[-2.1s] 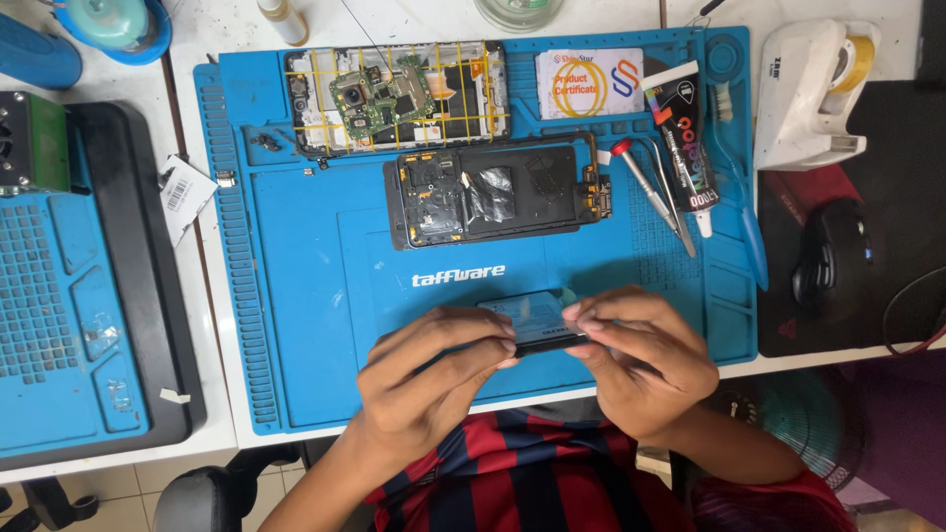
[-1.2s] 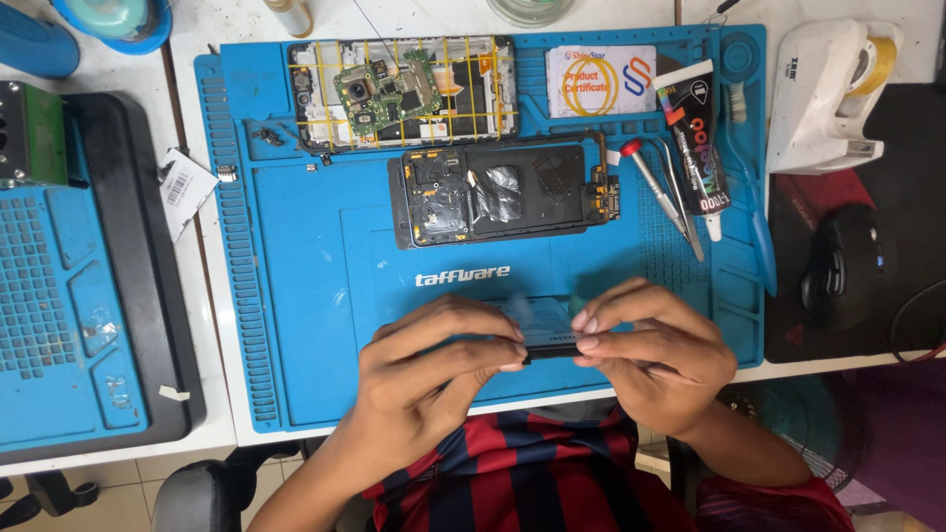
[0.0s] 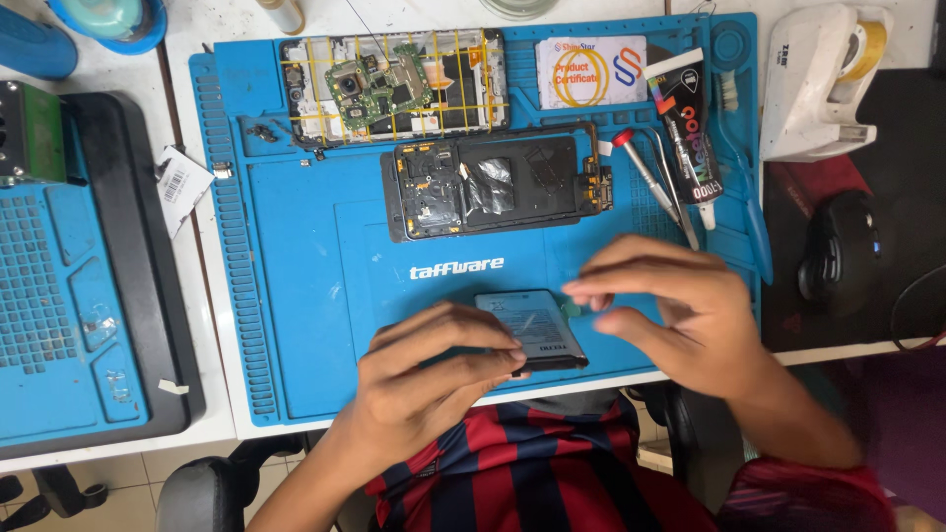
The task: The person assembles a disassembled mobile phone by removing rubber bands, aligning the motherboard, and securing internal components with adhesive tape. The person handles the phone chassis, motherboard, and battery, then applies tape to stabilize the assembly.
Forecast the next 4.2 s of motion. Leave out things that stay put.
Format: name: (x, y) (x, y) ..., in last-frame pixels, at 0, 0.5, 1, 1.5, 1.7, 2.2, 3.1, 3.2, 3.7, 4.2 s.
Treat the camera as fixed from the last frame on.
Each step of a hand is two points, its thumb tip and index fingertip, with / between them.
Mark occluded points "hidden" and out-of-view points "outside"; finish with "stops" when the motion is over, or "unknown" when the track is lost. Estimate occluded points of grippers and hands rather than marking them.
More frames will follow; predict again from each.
silver phone battery: (531, 331) (528, 337) (532, 330) (539, 309) (547, 303) (550, 299) (551, 314) (552, 321) (552, 321) (566, 333)
left hand: (516, 376)/(513, 359) (510, 397)/(514, 371) (509, 396)/(533, 372) (515, 351)/(543, 330) (516, 339)/(541, 316) (547, 330)/(543, 317) (556, 327)/(553, 317) (558, 331)/(551, 318) (551, 323)/(538, 306) (540, 334)/(545, 302)
right hand: (584, 323)/(570, 286) (536, 321)/(537, 312) (591, 266)/(595, 259) (724, 160)/(714, 169) (780, 132)/(788, 130) (762, 67)/(770, 80) (594, 319)/(587, 287) (587, 307)/(581, 290) (573, 295)/(574, 269) (581, 295)/(589, 278)

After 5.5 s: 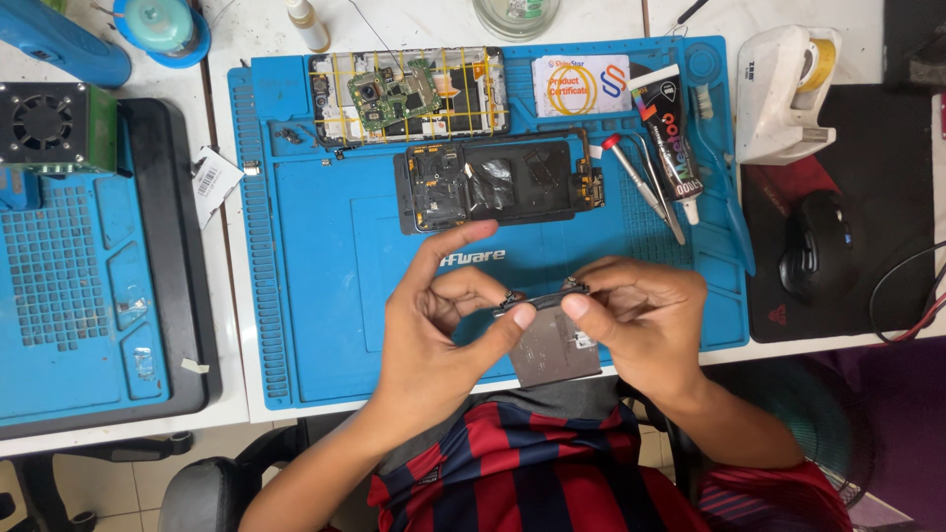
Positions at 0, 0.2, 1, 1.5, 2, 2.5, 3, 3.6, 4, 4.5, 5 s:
silver phone battery: (550, 337) (535, 319) (525, 169) (517, 170) (508, 180) stops
green phone motherboard: (395, 95) (395, 95) (395, 95) (390, 78) (384, 89) (391, 209) (349, 235) (312, 268) (298, 285) stops
phone chassis with screen: (408, 96) (408, 96) (408, 96) (408, 96) (408, 96) (408, 96) (408, 96) (408, 96) (408, 96) (396, 79) (376, 42)
left hand: (525, 315)/(491, 226) (509, 305)/(474, 224) (377, 147)/(338, 47) (381, 121)/(356, 26) (375, 130)/(346, 38) (386, 244)/(350, 161) (360, 268)/(318, 188) (338, 297)/(279, 255) (302, 218)/(264, 176) (346, 139)/(296, 11) (359, 131)/(276, 30)
right hand: (572, 298)/(573, 287) (560, 306)/(559, 283) (542, 200)/(530, 183) (544, 213)/(520, 194) (537, 190)/(558, 181) (429, 192)/(403, 175) (408, 186)/(401, 174) (333, 206)/(305, 203) (375, 172)/(354, 130) (419, 137)/outside (403, 122)/outside

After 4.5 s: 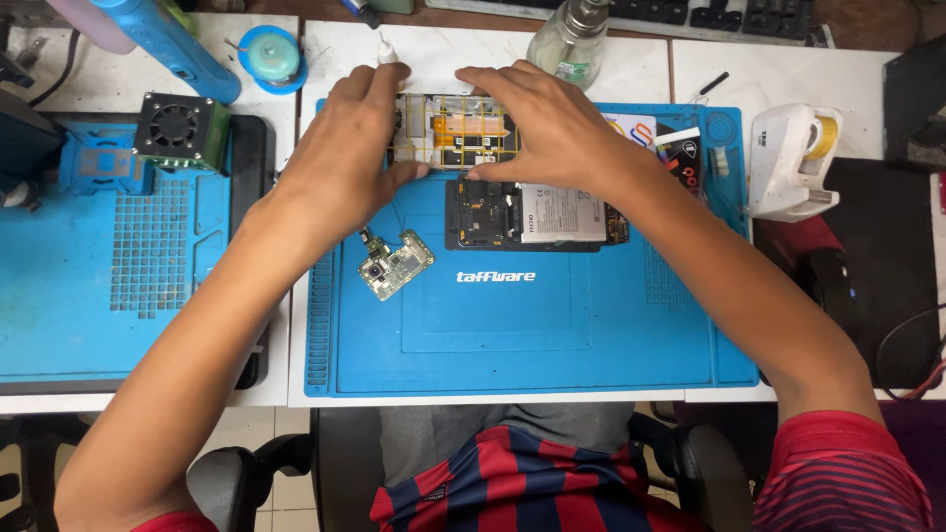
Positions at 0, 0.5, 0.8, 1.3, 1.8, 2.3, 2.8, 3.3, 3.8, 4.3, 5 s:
phone chassis with screen: (466, 133) (467, 101) (465, 202) (462, 225) (484, 228) (501, 233) (436, 232) (414, 221) (421, 234) (425, 236) (476, 235)
yellow rubber band: hidden hidden hidden hidden (539, 323) (549, 327) (522, 340) (542, 316) (561, 147) (544, 126) (595, 139)
left hand: (419, 176)/(400, 76) (444, 165)/(388, 87) (457, 264)/(490, 240) (485, 259)/(493, 198) (536, 262)/(510, 220) (545, 264)/(536, 238) (496, 242)/(478, 224) (359, 268)/(438, 190) (360, 252)/(447, 204) (363, 246)/(462, 217) (418, 239)/(513, 214)
right hand: (475, 181)/(463, 70) (474, 164)/(519, 34) (482, 270)/(525, 173) (528, 362)/(535, 327) (576, 336)/(561, 314) (566, 328)/(567, 323) (539, 343)/(546, 339) (559, 309)/(558, 300) (571, 133)/(569, 131) (555, 102)/(550, 97) (619, 101)/(613, 88)

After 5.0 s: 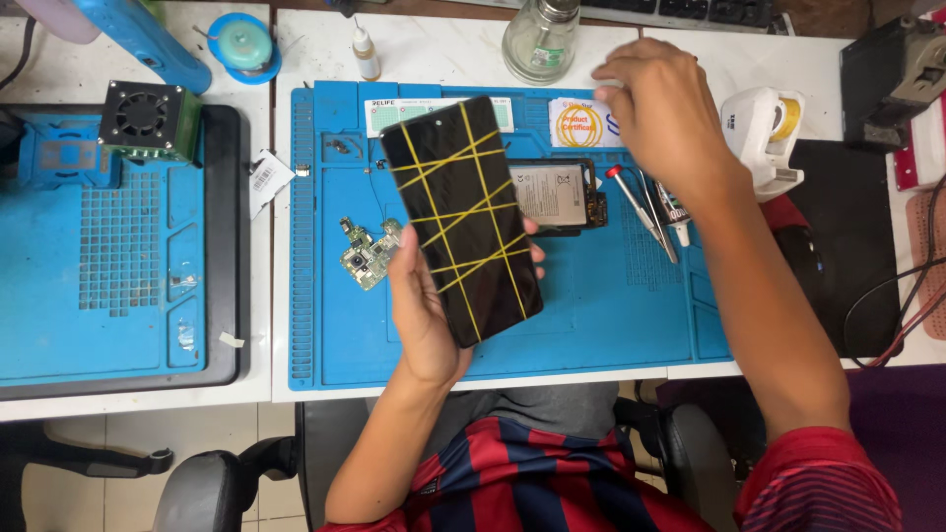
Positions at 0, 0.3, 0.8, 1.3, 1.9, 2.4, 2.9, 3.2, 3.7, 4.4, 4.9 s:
phone chassis with screen: (461, 222) (486, 212) (510, 223) (438, 166) (405, 187) (421, 173) (464, 165) (508, 191) (571, 189) (563, 271) (532, 254)
yellow rubber band: (479, 266) (500, 258) (527, 266) (503, 271) (527, 234) (543, 255) (586, 102) hidden hidden hidden hidden
yellow rubber band: hidden hidden hidden hidden hidden hidden hidden (514, 178) (572, 193) (615, 218) (605, 198)
left hand: (403, 226)/(498, 200) (426, 220)/(496, 191) (458, 231)/(510, 205) (370, 188)/(448, 121) (355, 219)/(410, 143) (376, 205)/(419, 141) (381, 167)/(506, 120) (447, 192)/(543, 181) (599, 247)/(572, 152) (568, 274)/(582, 278) (550, 304)/(520, 235)
right hand: (601, 85)/(594, 72) (553, 239)/(557, 218) (572, 253)/(573, 246) (557, 283)/(550, 277) (573, 266)/(558, 252) (575, 238)/(562, 224) (616, 108)/(602, 79) (556, 179)/(559, 147) (591, 156)/(597, 146) (643, 174)/(664, 150) (623, 190)/(646, 174)

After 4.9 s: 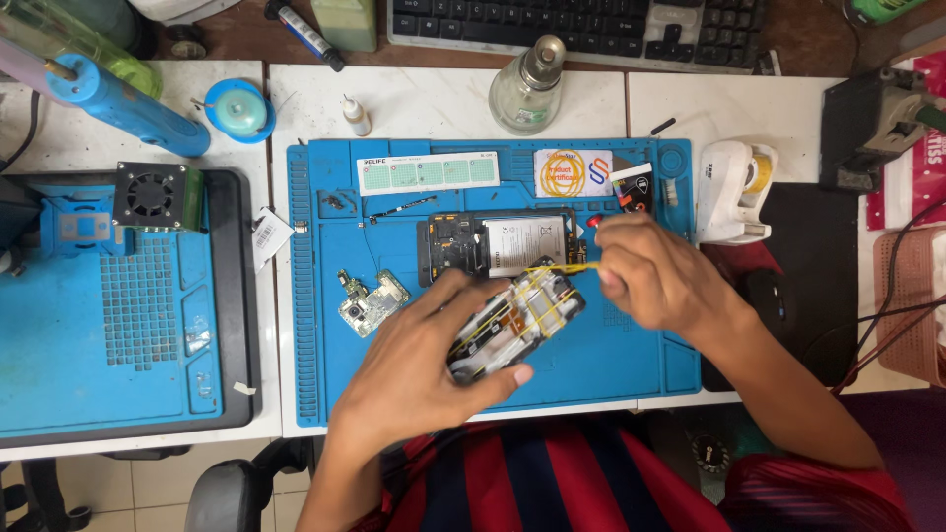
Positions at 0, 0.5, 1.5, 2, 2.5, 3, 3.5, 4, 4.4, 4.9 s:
phone chassis with screen: (506, 325) (500, 281) (494, 252) (490, 254) (485, 247) (471, 232) (456, 231) (497, 275) (485, 287) (453, 252)
yellow rubber band: (573, 270) (563, 170) hidden hidden hidden hidden hidden hidden hidden hidden
yellow rubber band: hidden hidden (557, 224) (585, 155) (578, 130) stops
yellow rubber band: hidden hidden hidden hidden (503, 245) (516, 279) (500, 354) (635, 197) (570, 215) hidden
yellow rubber band: hidden hidden hidden hidden (478, 229) (451, 213) (438, 233) (522, 246) (505, 263) (475, 224)
left hand: (520, 377)/(495, 302) (517, 332)/(473, 239) (507, 284)/(462, 216) (509, 302)/(454, 220) (499, 289)/(450, 211) (496, 279)/(423, 196) (503, 294)/(419, 187) (484, 332)/(480, 223) (465, 351)/(479, 224) (442, 376)/(366, 205)
right hand: (590, 262)/(610, 252) (598, 163)/(588, 142) (575, 230)/(583, 224) (592, 165)/(598, 160) (541, 255)/(524, 238) (554, 260)/(549, 258) (524, 340)/(525, 343) (628, 225)/(628, 209) (556, 266)/(551, 249) (557, 261)/(558, 256)

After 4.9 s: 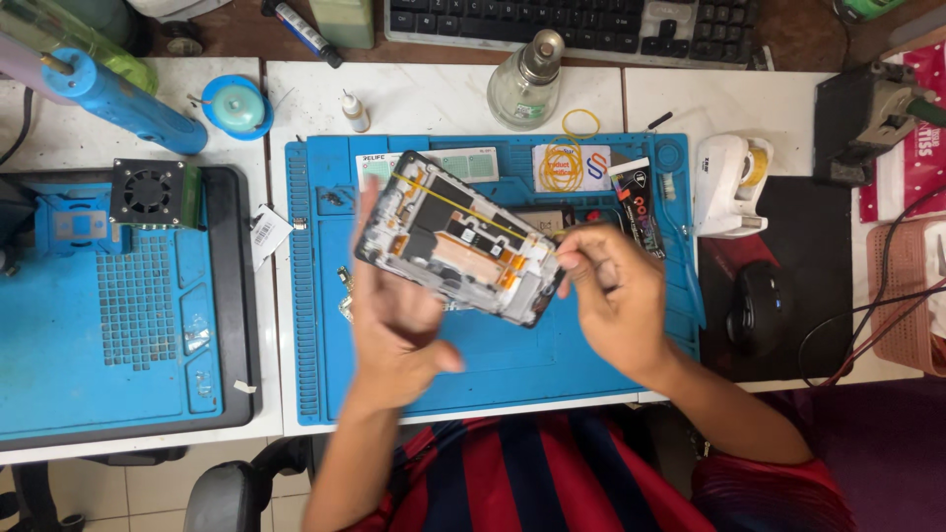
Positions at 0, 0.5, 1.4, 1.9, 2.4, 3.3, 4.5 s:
phone chassis with screen: (461, 239) (486, 278) (489, 301) (494, 303) (507, 301) (509, 283) (497, 237)
yellow rubber band: (480, 216) (525, 220) (570, 154) (563, 162) hidden hidden hidden
left hand: (452, 356)/(377, 188) (419, 273)/(489, 225) (437, 268)/(517, 250) (465, 282)/(524, 259) (500, 289)/(530, 257) (456, 260)/(468, 250) (424, 254)/(423, 225)
right hand: (562, 253)/(563, 248) (560, 249)/(557, 249) (579, 150)/(565, 108) (577, 145)/(573, 102) (549, 214)/(536, 203) (602, 239)/(582, 212) (615, 257)/(596, 216)

